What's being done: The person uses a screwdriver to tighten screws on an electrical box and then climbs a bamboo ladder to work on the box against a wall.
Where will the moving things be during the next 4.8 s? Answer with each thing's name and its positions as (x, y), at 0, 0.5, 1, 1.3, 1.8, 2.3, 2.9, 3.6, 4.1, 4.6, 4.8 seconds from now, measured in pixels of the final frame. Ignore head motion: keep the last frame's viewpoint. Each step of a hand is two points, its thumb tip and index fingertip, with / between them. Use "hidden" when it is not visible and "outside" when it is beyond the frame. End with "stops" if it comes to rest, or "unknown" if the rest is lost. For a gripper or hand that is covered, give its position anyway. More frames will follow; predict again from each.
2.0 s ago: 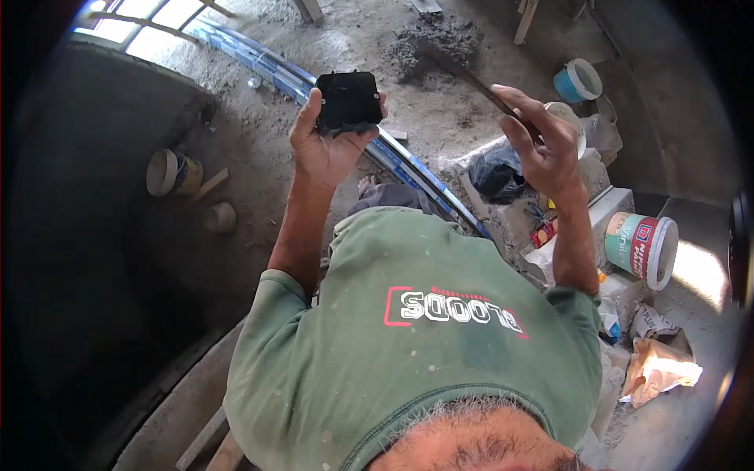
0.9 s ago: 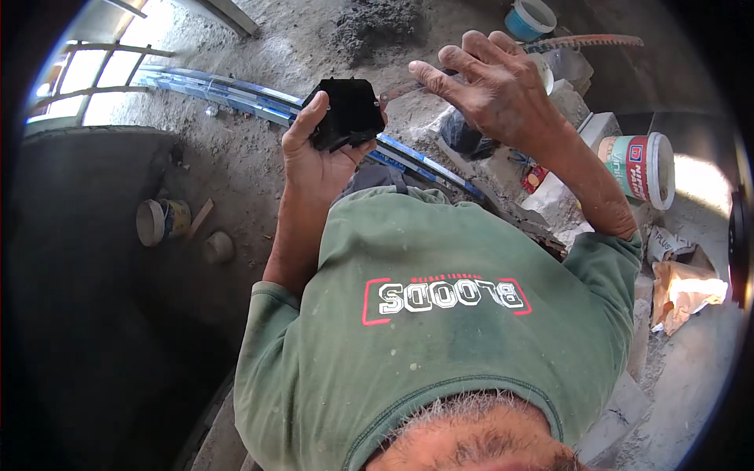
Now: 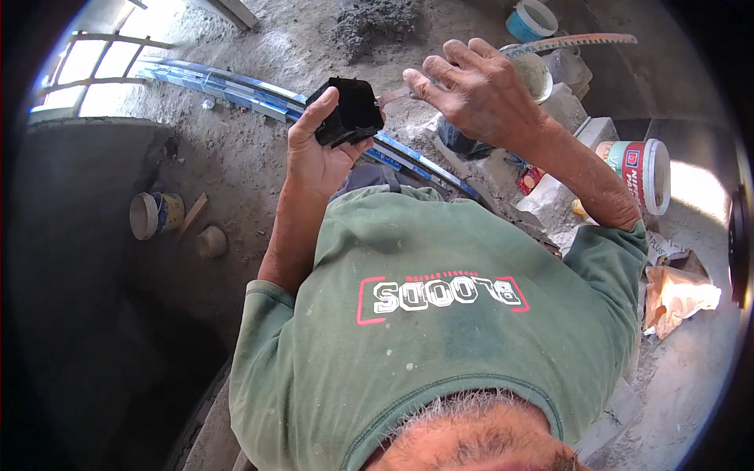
black square electrical box: (349, 111) (349, 115) (355, 119) (360, 122) (373, 129) (384, 129) (372, 124) (369, 141) (342, 110) (350, 114) (361, 123)
long thin hacksaw blade: (509, 52) (510, 61) (518, 73) (523, 80) (518, 84) (522, 95) (414, 118) (435, 146) (422, 91) (419, 96) (411, 110)
left hand: (323, 90)/(355, 83) (320, 91)/(354, 89) (324, 96)/(361, 94) (332, 100)/(368, 98) (357, 105)/(382, 106) (376, 106)/(399, 109) (387, 116)/(372, 89) (401, 168)/(374, 107) (289, 97)/(356, 80) (301, 101)/(364, 83) (312, 105)/(369, 88)
right hand: (436, 90)/(412, 69) (430, 97)/(413, 75) (435, 107)/(420, 82) (438, 111)/(426, 89) (447, 121)/(428, 102) (449, 127)/(439, 114) (429, 124)/(431, 119) (406, 133)/(421, 152) (430, 99)/(440, 106) (429, 108)/(430, 101) (422, 121)/(420, 112)

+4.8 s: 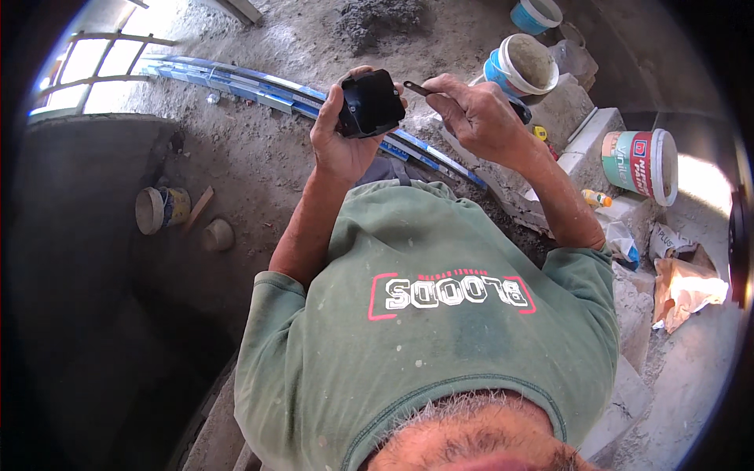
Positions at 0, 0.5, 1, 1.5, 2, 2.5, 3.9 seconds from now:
long thin hacksaw blade: (419, 89) (415, 102) (418, 101) (415, 99) (491, 160) (483, 171) (486, 175)
left hand: (320, 85)/(378, 68) (350, 91)/(372, 67) (356, 95)/(374, 68) (360, 95)/(374, 66) (351, 101)/(368, 68) (351, 120)/(363, 75) (335, 118)/(359, 72)
right hand: (431, 100)/(429, 92) (423, 104)/(426, 107) (425, 103)/(428, 108) (423, 103)/(428, 113) (417, 104)/(423, 114) (415, 115)/(416, 130) (410, 111)/(415, 130)

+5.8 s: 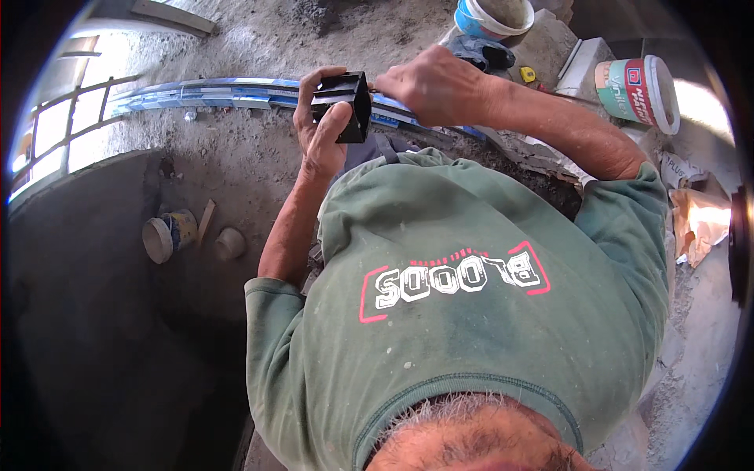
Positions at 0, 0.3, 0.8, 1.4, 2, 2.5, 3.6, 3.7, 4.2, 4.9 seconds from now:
black square electrical box: (345, 104) (347, 102) (353, 108) (351, 108) (339, 97) (344, 93) (350, 90) (350, 87) (361, 85) (368, 90)
long thin hacksaw blade: (373, 87) (376, 85) (386, 97) (379, 94) (383, 90) (380, 78) (525, 79) (502, 68) (393, 74) (505, 63)
left hand: (341, 103)/(339, 65) (345, 97)/(340, 62) (361, 110)/(352, 71) (335, 97)/(341, 68) (288, 88)/(334, 55) (311, 85)/(339, 50) (346, 78)/(347, 49) (347, 77)/(344, 48) (376, 88)/(359, 48) (357, 65)/(367, 61)
right hand: (393, 94)/(388, 85) (392, 90)/(383, 80) (390, 89)/(401, 96) (402, 98)/(393, 90) (388, 88)/(394, 98) (388, 75)/(391, 77) (405, 79)/(393, 69) (400, 81)/(395, 69) (392, 72)/(407, 79) (411, 91)/(400, 82)

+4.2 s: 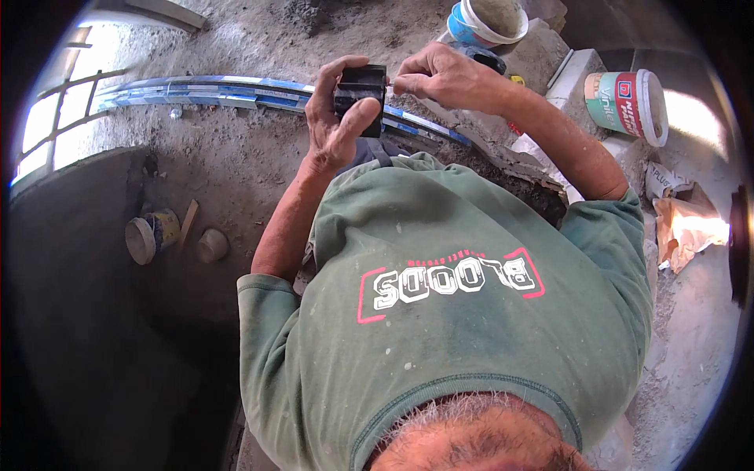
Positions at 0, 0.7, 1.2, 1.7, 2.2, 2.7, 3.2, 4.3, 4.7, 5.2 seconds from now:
black square electrical box: (360, 95) (365, 100) (369, 97) (358, 97) (352, 95) (349, 102) (350, 93) (373, 91) (350, 71) (346, 74)
long thin hacksaw blade: (391, 85) (504, 80) (397, 85) (398, 85) (488, 121) (489, 128) (512, 73) (511, 69) (416, 54) (483, 125)
left hand: (377, 101)/(360, 57) (357, 73)/(365, 69) (388, 93)/(371, 64) (340, 83)/(354, 52) (300, 80)/(349, 48) (338, 110)/(347, 54) (341, 82)/(346, 54) (358, 66)/(374, 57) (300, 48)/(368, 48) (287, 59)/(350, 31)
right hand: (392, 83)/(405, 90) (408, 102)/(397, 93) (403, 83)/(404, 87) (406, 88)/(408, 93) (396, 87)/(402, 96) (398, 88)/(400, 101) (403, 84)/(391, 80) (421, 95)/(412, 85) (425, 64)/(420, 50) (399, 66)/(400, 80)

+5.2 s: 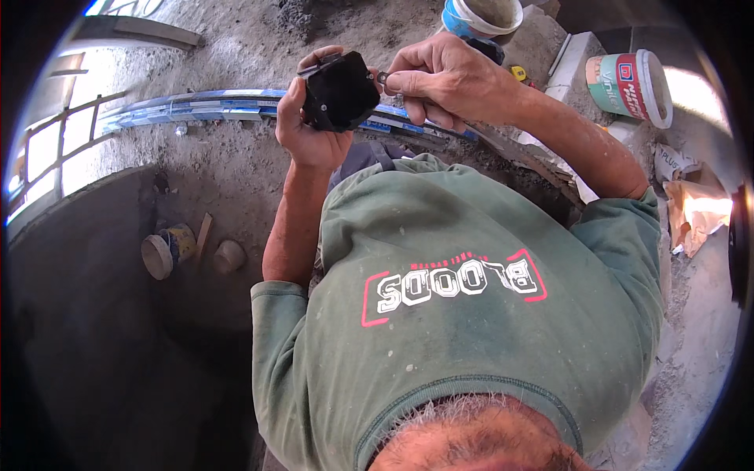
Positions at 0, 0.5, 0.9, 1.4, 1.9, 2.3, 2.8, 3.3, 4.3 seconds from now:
black square electrical box: (339, 91) (342, 92) (345, 90) (346, 87) (352, 89) (357, 96) (366, 93) (356, 92) (353, 116)
long thin hacksaw blade: (481, 132) (482, 133) (490, 137) (386, 74) (389, 77) (393, 86) (527, 69) (512, 165) (385, 80)
left hand: (279, 82)/(338, 46) (302, 85)/(336, 44) (290, 79)/(341, 45) (289, 70)/(353, 48) (304, 66)/(353, 48) (337, 69)/(360, 55) (340, 60)/(377, 70) (301, 87)/(357, 43) (307, 110)/(343, 72)
right hand: (390, 79)/(393, 93) (387, 76)/(394, 91) (390, 81)/(396, 83) (395, 83)/(401, 79) (401, 84)/(398, 77) (417, 95)/(403, 84) (425, 95)/(416, 86) (388, 91)/(390, 78) (388, 88)/(379, 80)

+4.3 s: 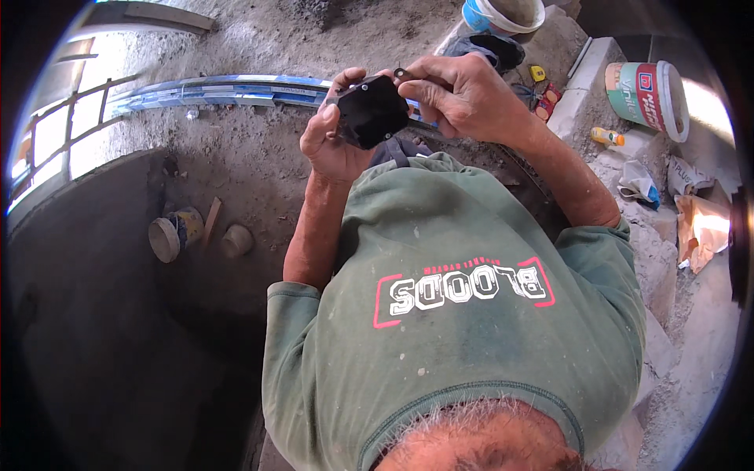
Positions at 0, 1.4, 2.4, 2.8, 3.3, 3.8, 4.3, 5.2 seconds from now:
black square electrical box: (371, 111) (364, 111) (377, 115) (378, 108) (378, 102) (376, 101) (384, 97) (396, 104)
long thin hacksaw blade: (406, 75) (391, 96) (393, 95) (392, 88) (397, 84) (534, 79) (418, 92) (410, 76)
left hand: (324, 103)/(362, 65) (384, 127)/(363, 78) (324, 103)/(369, 66) (338, 100)/(371, 64) (363, 102)/(375, 58) (385, 102)/(377, 63) (406, 113)/(387, 69) (370, 69)/(411, 70)
right hand: (409, 85)/(400, 76) (398, 114)/(399, 105) (402, 95)/(412, 90) (403, 91)/(407, 83) (411, 87)/(417, 84) (431, 100)/(411, 85) (423, 88)/(421, 82) (434, 84)/(428, 69)

